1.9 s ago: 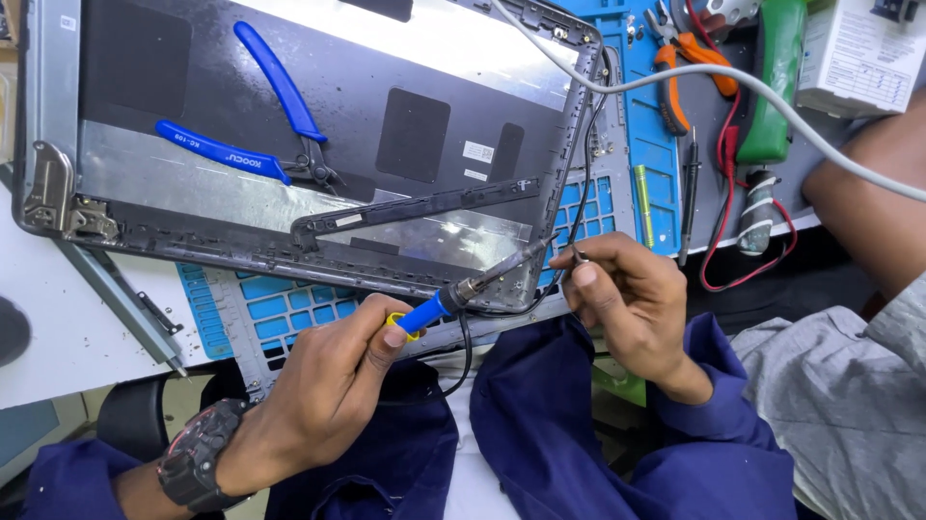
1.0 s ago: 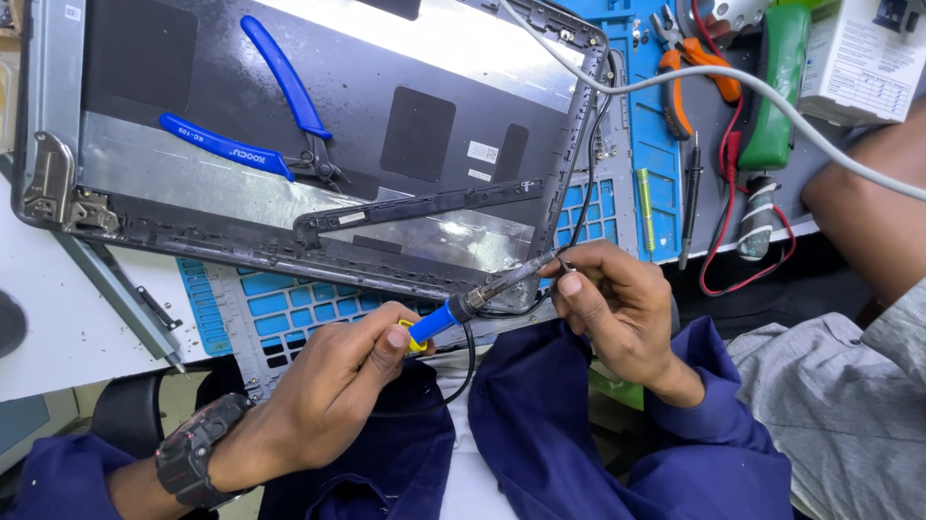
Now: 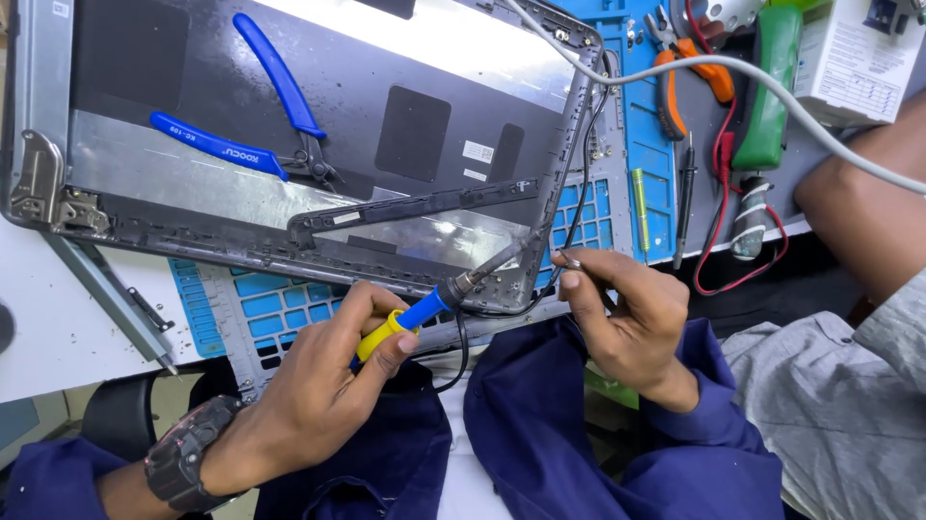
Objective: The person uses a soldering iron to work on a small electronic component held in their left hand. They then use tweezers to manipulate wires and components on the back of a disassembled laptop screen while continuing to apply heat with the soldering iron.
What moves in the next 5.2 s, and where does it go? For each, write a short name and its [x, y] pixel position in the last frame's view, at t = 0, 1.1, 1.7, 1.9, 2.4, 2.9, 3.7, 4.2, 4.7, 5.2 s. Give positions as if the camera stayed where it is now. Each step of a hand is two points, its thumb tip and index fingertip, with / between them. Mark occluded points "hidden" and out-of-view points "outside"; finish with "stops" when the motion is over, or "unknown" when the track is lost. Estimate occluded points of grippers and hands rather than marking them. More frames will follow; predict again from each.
metal tweezers: [576, 266] [597, 244] [678, 217] [682, 212] [674, 173] [683, 193] [683, 189] [687, 194] [676, 174] [679, 173]
right hand: [571, 274]/[565, 260] [589, 249]/[583, 235] [678, 218]/[687, 214] [682, 205]/[683, 191] [670, 163]/[665, 162] [676, 183]/[669, 181] [673, 173]/[663, 160] [678, 181]/[677, 160] [688, 178]/[669, 156] [718, 197]/[682, 155]

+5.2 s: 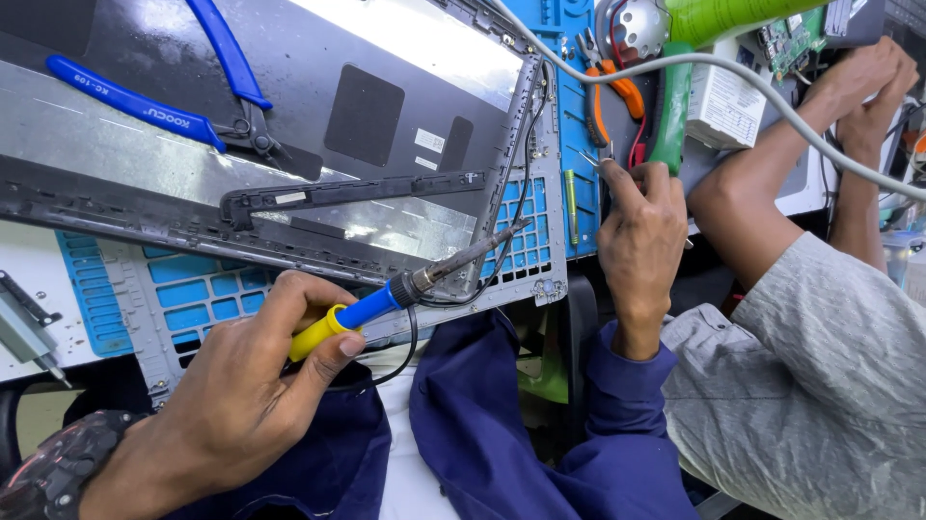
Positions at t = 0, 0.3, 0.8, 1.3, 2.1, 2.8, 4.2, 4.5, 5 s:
metal tweezers: [603, 178] [616, 181] [633, 183] [597, 167] [607, 194] [608, 194] [602, 185] [612, 193] [615, 213]
right hand: [634, 200]/[606, 162] [637, 200]/[620, 171] [633, 181]/[607, 162] [610, 185]/[594, 167] [618, 203]/[600, 184] [604, 192]/[598, 169] [595, 191]/[599, 165] [611, 196]/[612, 178] [614, 217]/[610, 200]

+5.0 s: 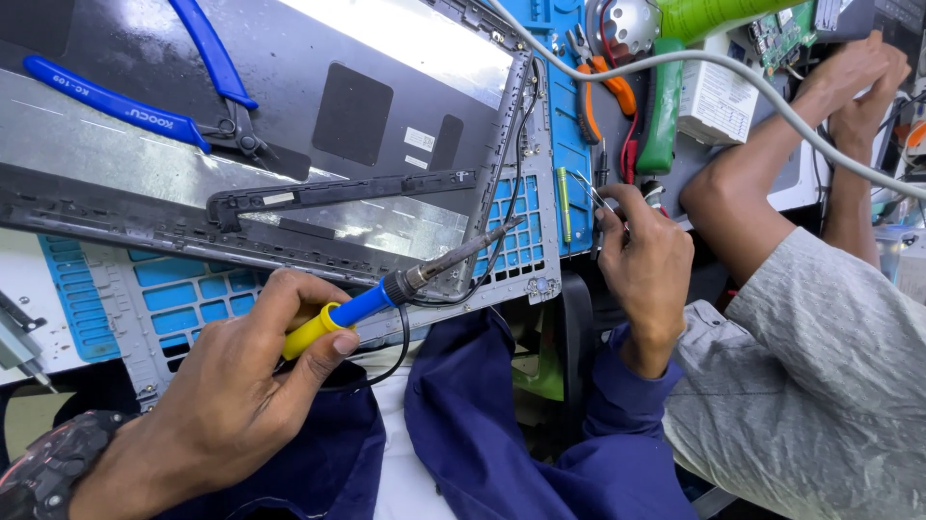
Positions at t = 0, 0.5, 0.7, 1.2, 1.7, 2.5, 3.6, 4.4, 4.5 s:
metal tweezers: [608, 209] [606, 208] [602, 212] [607, 215] [600, 202] [602, 200] [634, 235] [607, 230] [607, 228]
right hand: [606, 214]/[603, 197] [606, 205]/[595, 190] [598, 207]/[592, 194] [607, 219]/[595, 195] [604, 202]/[589, 185] [602, 201]/[596, 198] [618, 227]/[621, 217] [602, 222]/[608, 223] [603, 222]/[609, 228]

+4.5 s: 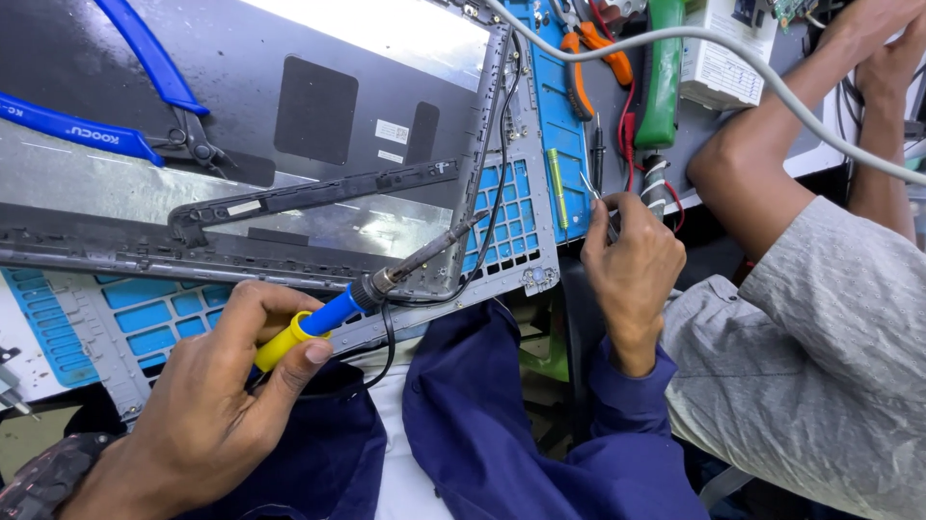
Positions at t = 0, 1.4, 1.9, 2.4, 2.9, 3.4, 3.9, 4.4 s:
blue and yellow soldering iron: [363, 292] [336, 255] [342, 261] [350, 264] [361, 273] [363, 273] [364, 267] [366, 261]
metal tweezers: [606, 211] [636, 228] [627, 234] [620, 216] [618, 207] [642, 199] [657, 195] [659, 208]
small yellow-green tube: [558, 188] [558, 188] [558, 188] [558, 188] [558, 188] [558, 188] [558, 188] [577, 186]
left hand: [323, 346]/[315, 315] [303, 306]/[290, 289] [309, 311]/[295, 295] [312, 315]/[300, 300] [318, 331]/[308, 304] [319, 328]/[311, 303] [324, 325]/[315, 303] [324, 317]/[314, 296]
right hand: [601, 204]/[609, 210] [636, 225]/[637, 232] [611, 221]/[624, 223] [626, 222]/[616, 213] [623, 211]/[617, 214] [633, 203]/[626, 197] [631, 195]/[623, 186] [629, 208]/[639, 200]

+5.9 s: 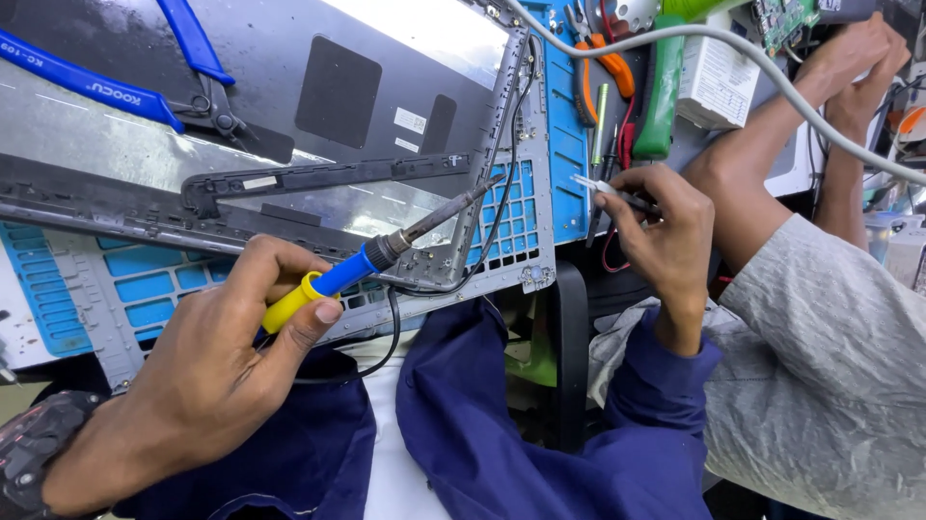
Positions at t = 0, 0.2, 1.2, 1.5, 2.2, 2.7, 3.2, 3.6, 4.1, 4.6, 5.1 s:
metal tweezers: [634, 201] [632, 210] [624, 200] [621, 198] [611, 200] [621, 199] [623, 203] [629, 208] [618, 205] [619, 201] [616, 197]
left hand: [334, 309]/[323, 283] [335, 306]/[323, 283] [346, 308]/[332, 288] [350, 309]/[338, 289] [344, 284]/[328, 275] [336, 287]/[324, 278] stops
right hand: [594, 190]/[616, 194] [597, 198]/[615, 203] [592, 188]/[608, 198] [586, 186]/[594, 193] [585, 189]/[592, 188] [601, 193]/[590, 183] [601, 195]/[591, 187] [618, 208]/[594, 191] [597, 198]/[597, 188] [597, 191]/[599, 189] [595, 189]/[598, 189]

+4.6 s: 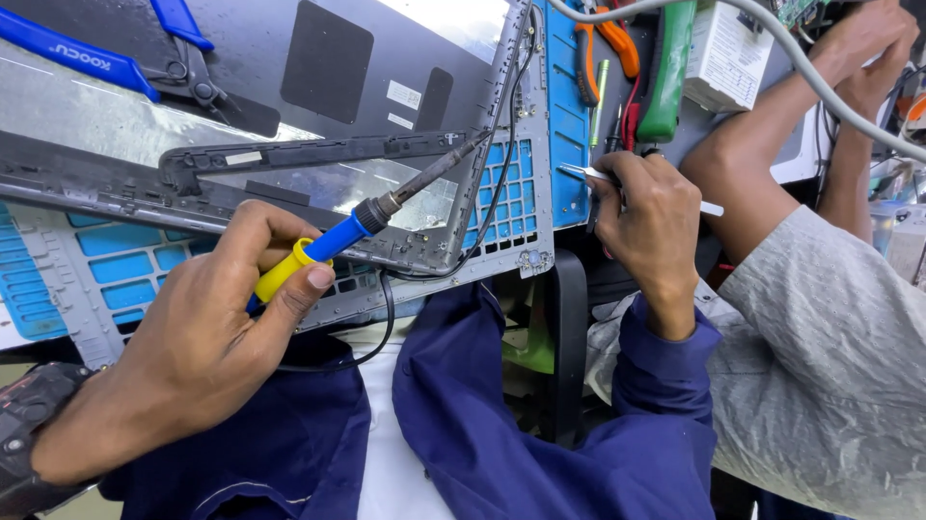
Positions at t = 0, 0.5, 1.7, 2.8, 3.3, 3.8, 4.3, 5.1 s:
right hand: [600, 174]/[602, 171] [598, 172]/[600, 172] [589, 177]/[588, 169] [633, 194]/[561, 167] [640, 200]/[572, 168] [601, 190]/[599, 175] [605, 182]/[612, 175] [597, 173]/[614, 181]

